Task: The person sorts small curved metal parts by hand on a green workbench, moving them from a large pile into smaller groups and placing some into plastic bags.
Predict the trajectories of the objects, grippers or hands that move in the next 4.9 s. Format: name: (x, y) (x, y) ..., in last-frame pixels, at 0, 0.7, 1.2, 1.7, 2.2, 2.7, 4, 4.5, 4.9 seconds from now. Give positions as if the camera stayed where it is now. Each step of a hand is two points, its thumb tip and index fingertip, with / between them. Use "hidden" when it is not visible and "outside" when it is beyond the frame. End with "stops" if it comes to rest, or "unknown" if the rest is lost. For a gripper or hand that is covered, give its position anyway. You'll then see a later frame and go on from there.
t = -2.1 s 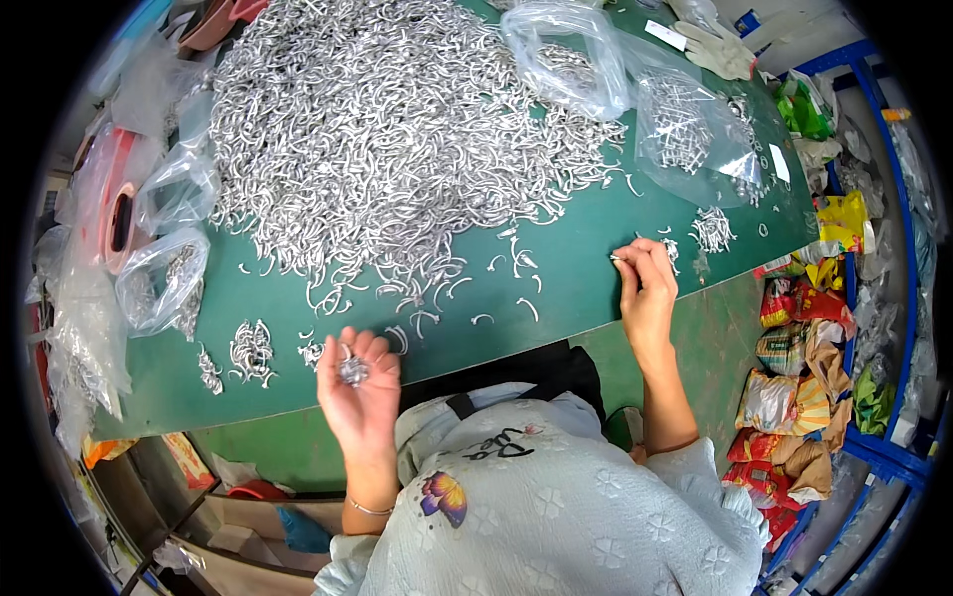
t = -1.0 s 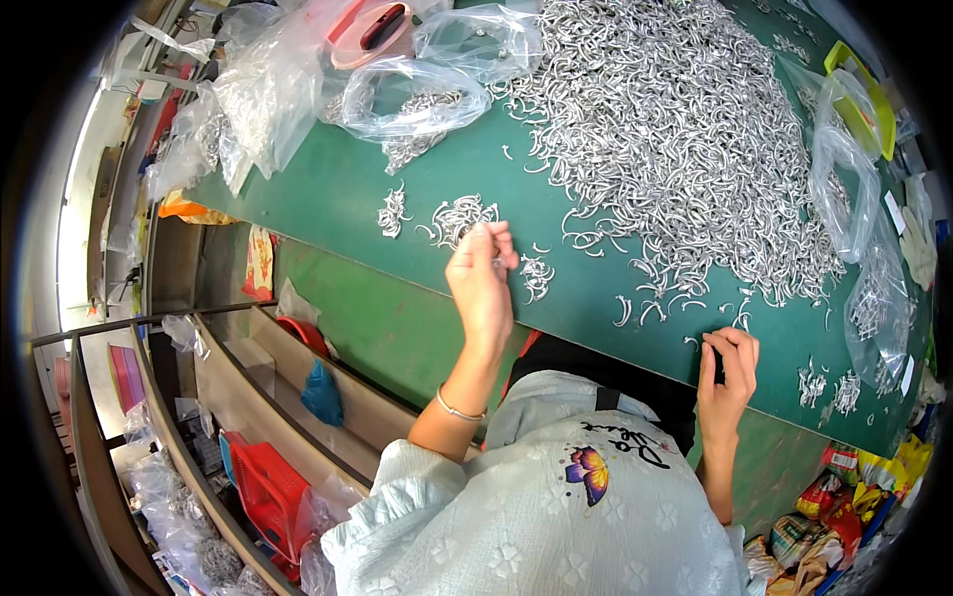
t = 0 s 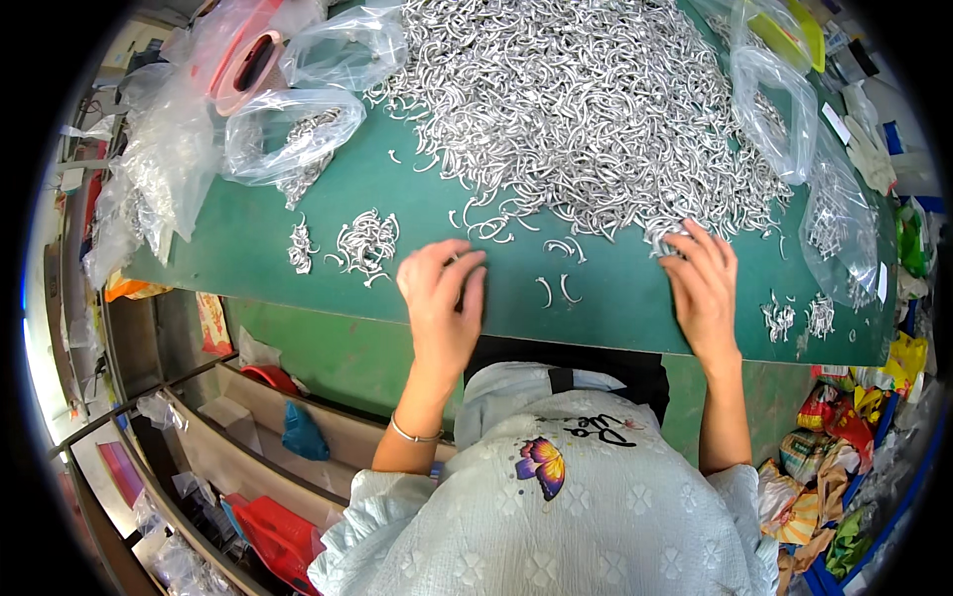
small bunch of curved metal parts: hidden (570, 294) (563, 295) (569, 310) (574, 308) (573, 310) (578, 319) stops
left hand: (479, 272)/(480, 254) (570, 317)/(570, 304) (577, 328)/(586, 290) (559, 328)/(564, 295) (571, 330)/(577, 288) (572, 327)/(580, 280) (570, 328)/(582, 306) stops
right hand: (673, 269)/(668, 263) (600, 283)/(603, 266) (581, 275)/(562, 247) (614, 291)/(616, 277) (644, 271)/(648, 258) (595, 297)/(593, 285) (660, 281)/(663, 264) (659, 292)/(658, 273) (616, 294)/(621, 281)

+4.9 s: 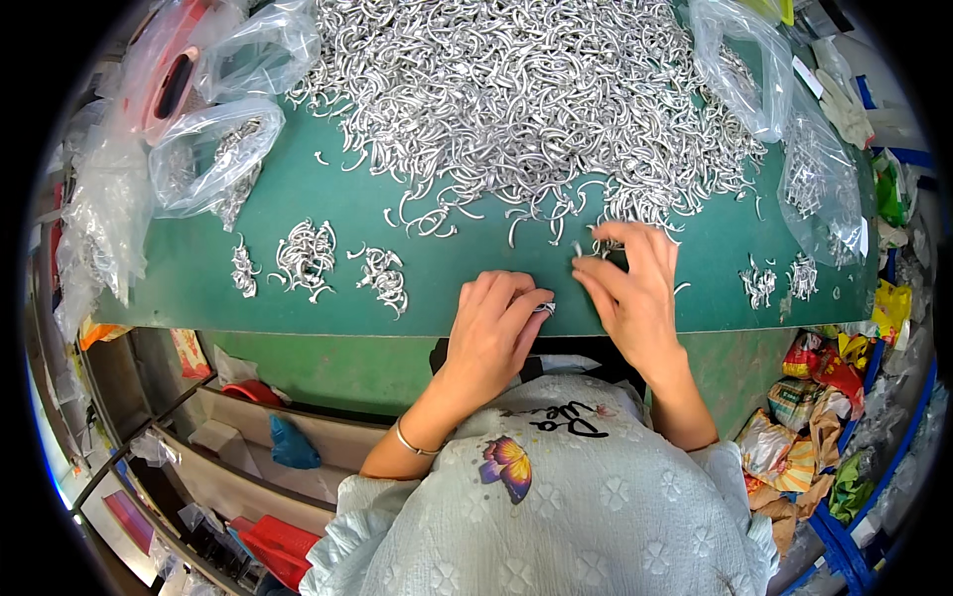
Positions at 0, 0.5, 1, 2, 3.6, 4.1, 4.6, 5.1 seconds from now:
small bunch of curved metal parts: (543, 308) (549, 304) (557, 310) (522, 308) (490, 301) (522, 304) (546, 304) (545, 304)
curved metal part: hidden hidden hidden (546, 278) (786, 264) hidden hidden hidden
left hand: (540, 316)/(548, 294) (541, 319)/(559, 283) (552, 320)/(564, 295) (524, 319)/(523, 296) (498, 301)/(497, 283) (527, 306)/(532, 287) (543, 314)/(553, 289) unknown
right hand: (580, 275)/(585, 261) (577, 231)/(575, 215) (592, 253)/(588, 239) (572, 292)/(559, 274) (785, 269)/(791, 271) (715, 264)/(719, 263) (609, 263)/(614, 252) (633, 254)/(641, 246)

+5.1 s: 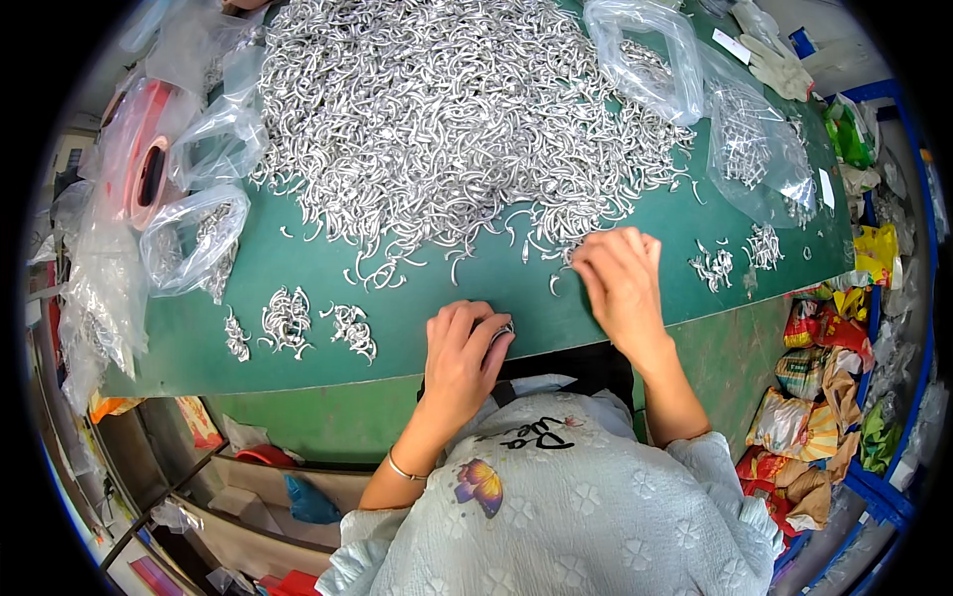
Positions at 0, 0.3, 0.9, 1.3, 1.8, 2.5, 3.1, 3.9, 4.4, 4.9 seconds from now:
right hand: (577, 267)/(581, 259) (575, 266)/(582, 258) (606, 249)/(609, 240) (606, 247)/(604, 240) (572, 265)/(573, 248) (539, 288)/(546, 285) (587, 231)/(594, 228) (547, 199)/(557, 184) (638, 163)/(641, 157) (630, 171)/(629, 170)

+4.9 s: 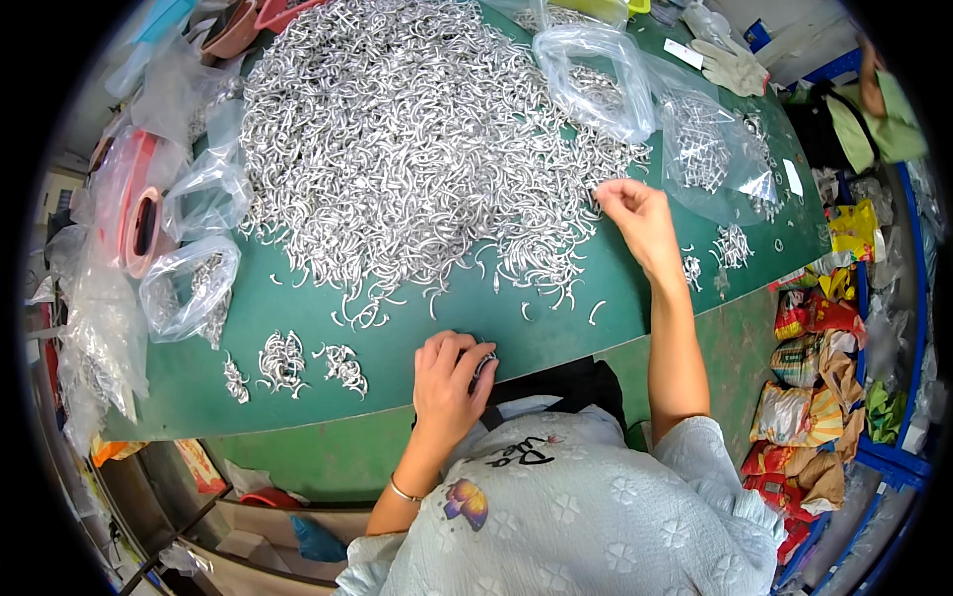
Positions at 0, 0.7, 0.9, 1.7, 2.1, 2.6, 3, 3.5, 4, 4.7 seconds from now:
small bunch of curved metal parts: (484, 364) (467, 368) (465, 366) (452, 360) (462, 363) (482, 349) hidden hidden hidden hidden
small metal piece: (596, 194) (734, 216) (758, 227) (764, 180) hidden hidden hidden hidden hidden hidden
left hand: (490, 364)/(489, 346) (475, 364)/(476, 350) (472, 362)/(472, 348) (460, 357)/(461, 342) (473, 357)/(474, 342) (486, 363)/(488, 346) (488, 363)/(490, 348) (488, 363)/(489, 348) (488, 361)/(489, 346) (495, 358)/(494, 342)
right hand: (593, 194)/(592, 193) (727, 217)/(732, 218) (754, 227)/(758, 232) (758, 185)/(764, 186) (585, 241)/(587, 204) (494, 295)/(476, 235) (559, 278)/(544, 258) (536, 273)/(529, 255) (517, 217)/(518, 205) (504, 230)/(496, 215)

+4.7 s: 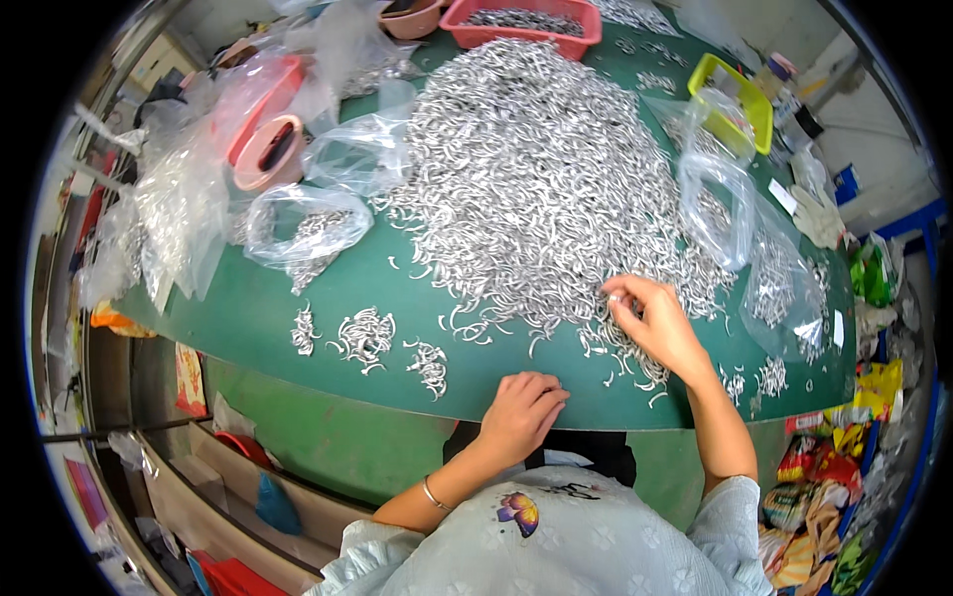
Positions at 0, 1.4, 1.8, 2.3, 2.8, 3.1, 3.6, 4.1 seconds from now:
left hand: (557, 408)/(564, 394) (562, 410)/(569, 397) (558, 413)/(567, 393) (530, 406)/(534, 385) (540, 423)/(542, 387) (540, 423)/(541, 388) (527, 424)/(532, 382) (539, 420)/(551, 392)
right hand: (609, 305)/(607, 290) (587, 328)/(581, 315) (612, 318)/(613, 292) (627, 337)/(620, 330) (618, 345)/(618, 331) (597, 370)/(601, 358) (559, 394)/(563, 383) (586, 374)/(587, 359)

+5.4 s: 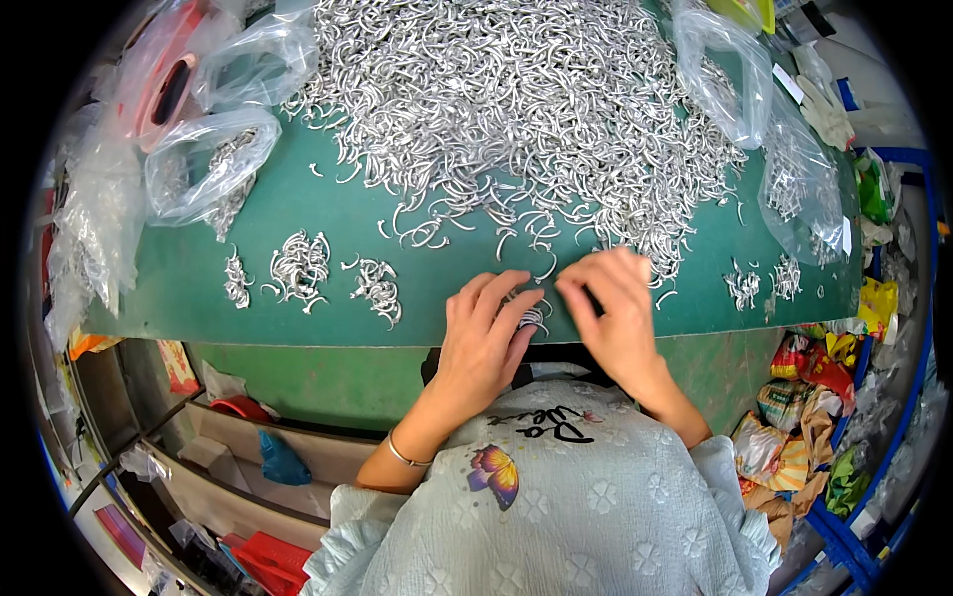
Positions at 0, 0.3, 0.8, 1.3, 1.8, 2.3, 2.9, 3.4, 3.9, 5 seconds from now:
few curved metal parts: hidden hidden hidden hidden hidden (551, 280) (555, 280) (559, 281) (557, 291) (609, 316)
right hand: (562, 287)/(564, 282) (552, 306)/(552, 293) (569, 282)/(574, 269) (559, 292)/(563, 282) (540, 302)/(542, 291) (564, 287)/(561, 277) (567, 277)/(570, 275) (560, 260)/(562, 248) (560, 306)/(564, 284) (602, 338)/(618, 305)

